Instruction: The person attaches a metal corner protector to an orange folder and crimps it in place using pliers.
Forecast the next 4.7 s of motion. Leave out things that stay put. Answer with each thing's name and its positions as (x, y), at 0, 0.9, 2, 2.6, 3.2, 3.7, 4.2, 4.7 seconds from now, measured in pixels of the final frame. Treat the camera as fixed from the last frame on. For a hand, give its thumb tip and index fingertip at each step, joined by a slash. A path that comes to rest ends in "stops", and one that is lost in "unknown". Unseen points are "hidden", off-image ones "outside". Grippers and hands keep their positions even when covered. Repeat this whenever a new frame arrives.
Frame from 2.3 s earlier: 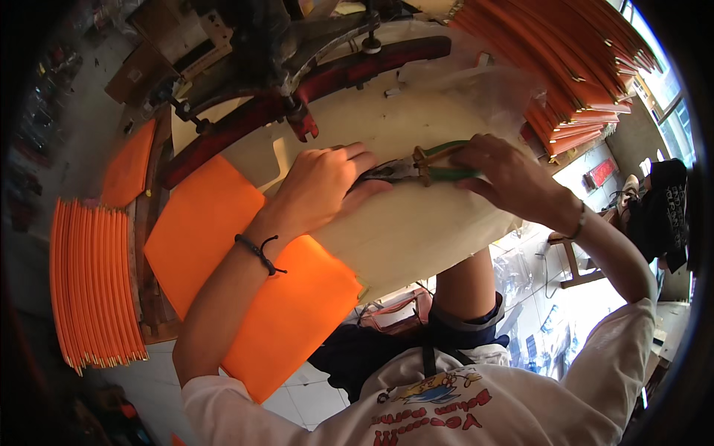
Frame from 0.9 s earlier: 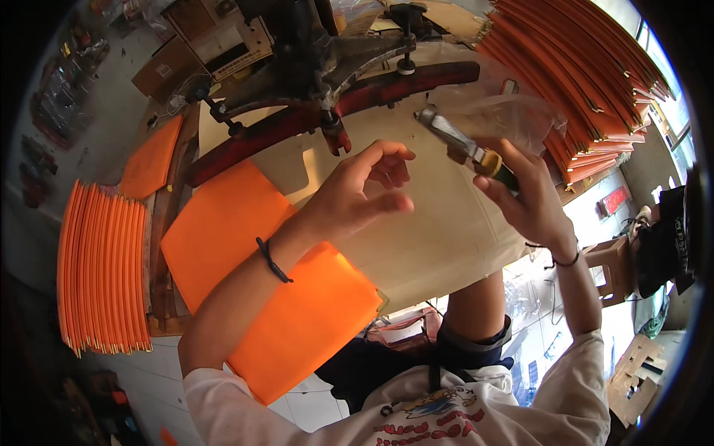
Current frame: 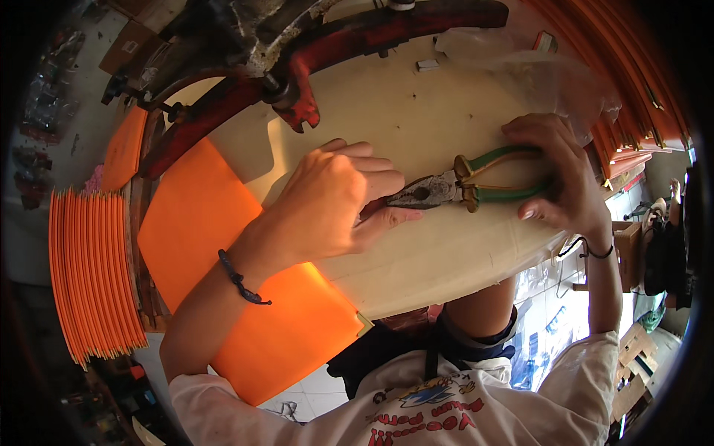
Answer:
green and yellow pliers: (464, 185) (423, 156) (474, 177) (480, 180) (484, 159) (403, 137) (424, 141) (462, 163)
left hand: (409, 219)/(366, 201) (421, 210)/(446, 191) (415, 223)/(373, 189) (419, 215)/(382, 202) (435, 232)/(417, 163) (440, 231)/(441, 198) (438, 226)/(419, 172) (427, 199)/(376, 174)
right hand: (514, 217)/(521, 136) (459, 208)/(435, 225) (518, 210)/(524, 170) (533, 212)/(531, 130) (504, 200)/(495, 185) (454, 193)/(434, 209) (458, 206)/(448, 196) (498, 194)/(513, 171)

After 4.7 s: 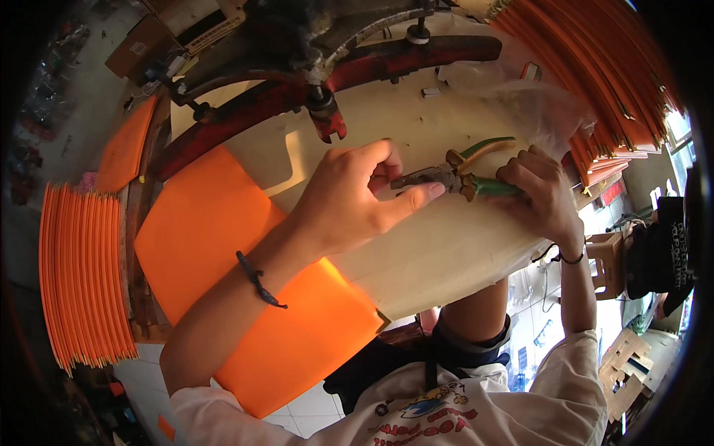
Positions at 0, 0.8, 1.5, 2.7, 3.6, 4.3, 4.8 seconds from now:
green and yellow pliers: (460, 176) (457, 180) (442, 154) (460, 180) (453, 185) (461, 171) (461, 131)
left hand: (434, 205)/(388, 184) (411, 217)/(377, 204) (440, 230)/(433, 191) (434, 213)/(401, 182) (424, 225)/(367, 206) (427, 205)/(374, 198) (447, 217)/(444, 196)
right hand: (491, 203)/(504, 181) (502, 207)/(519, 167) (473, 196)/(456, 204) (496, 207)/(504, 179) (497, 222)/(498, 140) (496, 201)/(506, 157) (474, 196)/(450, 195)

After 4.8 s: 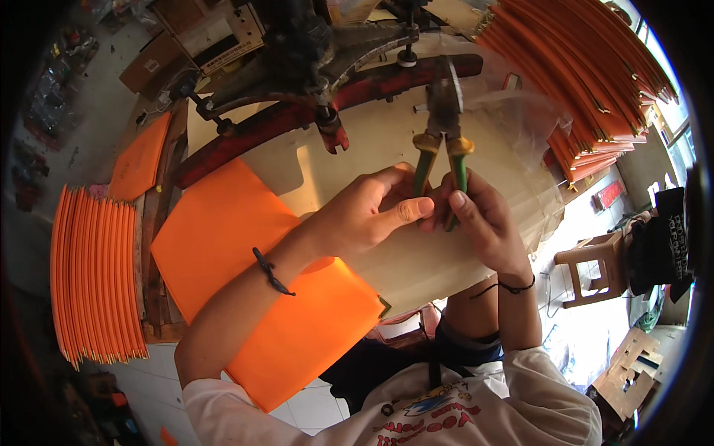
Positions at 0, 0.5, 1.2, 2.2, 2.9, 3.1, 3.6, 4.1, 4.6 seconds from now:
green and yellow pliers: (443, 138) (435, 137) (452, 188) (453, 186) (429, 151) (433, 161) (470, 189) (443, 188) (443, 186)
left hand: (434, 210)/(432, 195) (423, 192)/(426, 196) (420, 224)/(392, 200) (416, 220)/(383, 214) (428, 219)/(436, 209) (423, 222)/(428, 217) (431, 227)/(407, 192) (419, 218)/(380, 201) (423, 222)/(374, 206)
right hand: (457, 192)/(438, 194) (464, 186)/(452, 200) (497, 200)/(495, 176) (496, 202)/(504, 161) (453, 198)/(443, 206) (454, 203)/(444, 212) (479, 212)/(481, 184) (483, 205)/(479, 180) (474, 207)/(484, 151)

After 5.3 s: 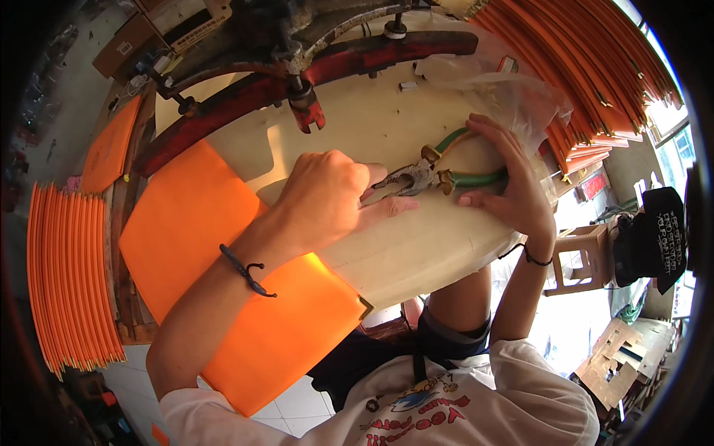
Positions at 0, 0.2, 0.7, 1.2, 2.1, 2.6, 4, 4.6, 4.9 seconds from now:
green and yellow pliers: (435, 171) (436, 179) (449, 190) (442, 191) (440, 182) (441, 168) (446, 161) stops
left hand: (409, 211)/(346, 197) (412, 218)/(349, 200) (408, 232)/(351, 221) (411, 226)/(359, 215) (404, 206)/(359, 195) (381, 171)/(361, 166) (388, 177)/(395, 149) (363, 199)/(368, 178) (188, 379)/(179, 352)
right hand: (460, 202)/(473, 124) (459, 206)/(470, 129) (460, 225)/(469, 137) (461, 215)/(470, 141) (461, 209)/(467, 157) (463, 208)/(473, 153) (478, 166)/(489, 156) (381, 301)/(383, 279) (383, 290)/(383, 283)

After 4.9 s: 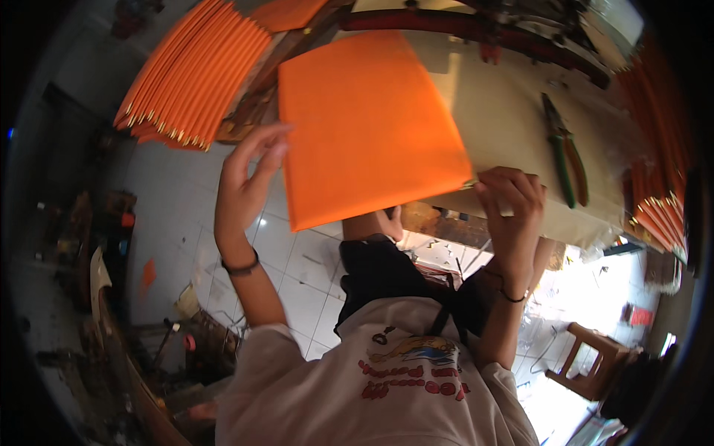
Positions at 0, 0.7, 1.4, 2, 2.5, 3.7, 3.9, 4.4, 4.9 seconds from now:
orange folder: (365, 126) (365, 135) (364, 165) (386, 161) (392, 153) (382, 148) (383, 150) (381, 141) (377, 133)
brass corner protector: (471, 183) (465, 187) (457, 218) (468, 242) (472, 238) (468, 224) (470, 226) (472, 196) (468, 196)
left hand: (293, 151)/(298, 134) (413, 183)/(426, 199) (404, 211)/(412, 229) (408, 222)/(412, 253) (404, 252)/(445, 251) (390, 265)/(435, 237) (396, 260)/(441, 242) (378, 185)/(451, 189) (398, 183)/(445, 180)
right hand: (481, 188)/(486, 181) (476, 201)/(479, 190) (444, 229)/(462, 202) (451, 254)/(474, 227) (451, 247)/(477, 215) (442, 249)/(466, 187) (446, 249)/(468, 184) (453, 216)/(467, 168) (540, 194)/(564, 172)

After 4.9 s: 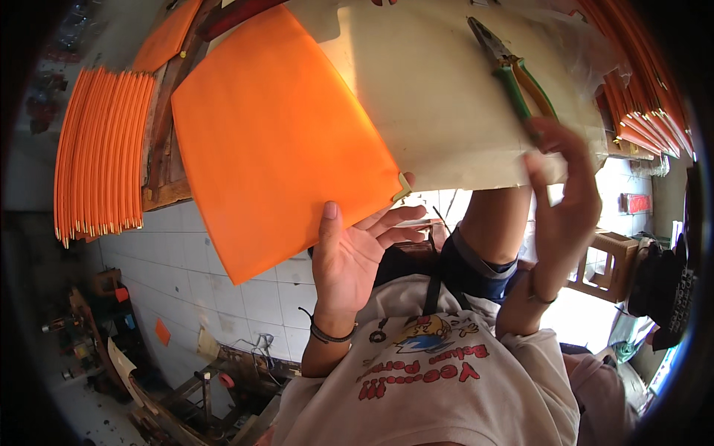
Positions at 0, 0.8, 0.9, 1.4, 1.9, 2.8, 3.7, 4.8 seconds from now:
green and yellow pliers: (510, 69) (547, 97) (572, 168) (493, 245) (527, 249) (461, 257) (452, 240) (481, 292)
orange folder: (282, 143) (285, 147) (284, 148) (288, 161) (291, 161) (286, 165) (286, 163) (287, 158)
brass corner protector: (405, 188) (421, 168) (423, 174) (418, 212) (409, 223) (415, 215) (414, 220) (414, 221)
left hand: (317, 204)/(373, 172) (351, 190)/(404, 154) (353, 196)/(407, 161) (341, 220)/(397, 193) (331, 231)/(386, 220) (339, 220)/(381, 187) (337, 224)/(385, 193) (330, 229)/(379, 195)
right hand: (497, 159)/(523, 120) (559, 144)/(552, 132) (563, 214)/(548, 184) (472, 258)/(471, 253) (498, 250)/(489, 250) (434, 276)/(449, 279) (439, 266)/(436, 273) (434, 322)/(454, 310)

